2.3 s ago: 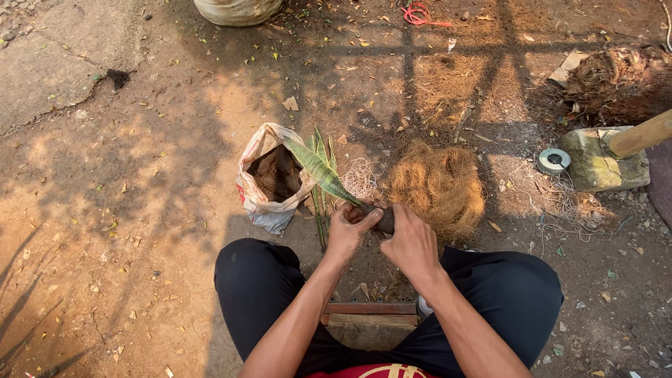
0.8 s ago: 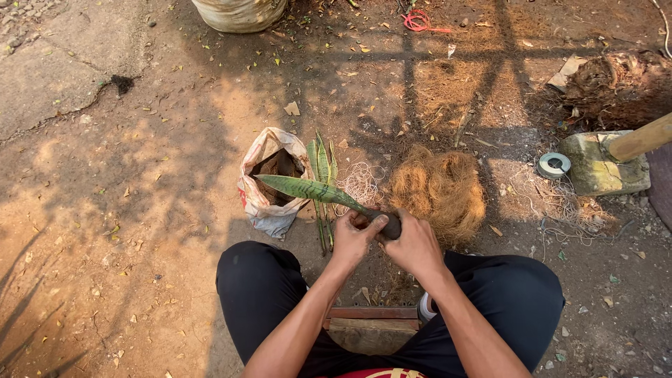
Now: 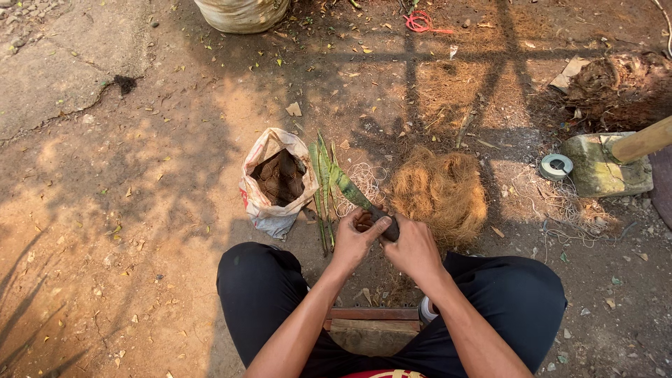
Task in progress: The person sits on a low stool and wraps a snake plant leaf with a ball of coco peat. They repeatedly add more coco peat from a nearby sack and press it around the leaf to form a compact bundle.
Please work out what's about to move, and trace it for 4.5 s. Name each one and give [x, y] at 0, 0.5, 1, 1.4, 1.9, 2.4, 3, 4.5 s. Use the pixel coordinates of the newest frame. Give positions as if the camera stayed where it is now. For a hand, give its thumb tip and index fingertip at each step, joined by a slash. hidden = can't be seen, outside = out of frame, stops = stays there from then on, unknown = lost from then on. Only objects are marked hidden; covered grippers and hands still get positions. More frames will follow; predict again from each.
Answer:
snake plant leaf with coco peat ball: [354, 194] [352, 193] [347, 187] [349, 187] [344, 196] [344, 196] [337, 193] [352, 188]

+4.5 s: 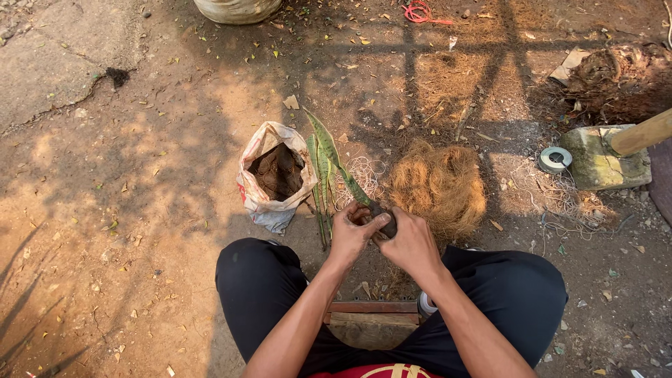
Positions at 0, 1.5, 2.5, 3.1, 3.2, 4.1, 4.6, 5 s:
snake plant leaf with coco peat ball: [352, 185] [330, 197] [326, 201] [323, 205] [319, 206] [333, 194] [331, 197] [328, 205]
left hand: [385, 217]/[377, 209] [349, 202]/[357, 205] [344, 197]/[349, 208] [340, 196]/[347, 209] [336, 194]/[345, 211] [368, 204]/[359, 204] [363, 203]/[357, 203] [361, 206]/[363, 217]
right hand: [382, 232]/[389, 217] [368, 252]/[367, 233] [371, 256]/[375, 256] [371, 256]/[370, 239] [377, 255]/[378, 224] [368, 254]/[374, 249] [358, 260]/[368, 249] [357, 271]/[362, 261]

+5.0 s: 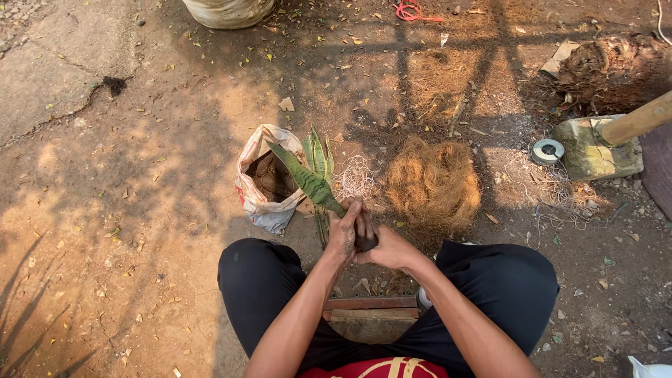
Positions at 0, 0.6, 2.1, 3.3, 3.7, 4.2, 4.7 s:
snake plant leaf with coco peat ball: [328, 200] [346, 183] [337, 196] [325, 199] [326, 198] [342, 190] [357, 186]
left hand: [360, 200]/[363, 211] [371, 204]/[374, 209] [357, 200]/[347, 198] [346, 192]/[354, 207] [345, 193]/[354, 207] [368, 198]/[382, 206] [375, 203]/[394, 207]
right hand: [357, 264]/[362, 254] [363, 258]/[365, 249] [373, 248]/[382, 228] [375, 247]/[378, 237] [363, 251]/[369, 237] [363, 250]/[370, 236] [364, 254]/[375, 251]

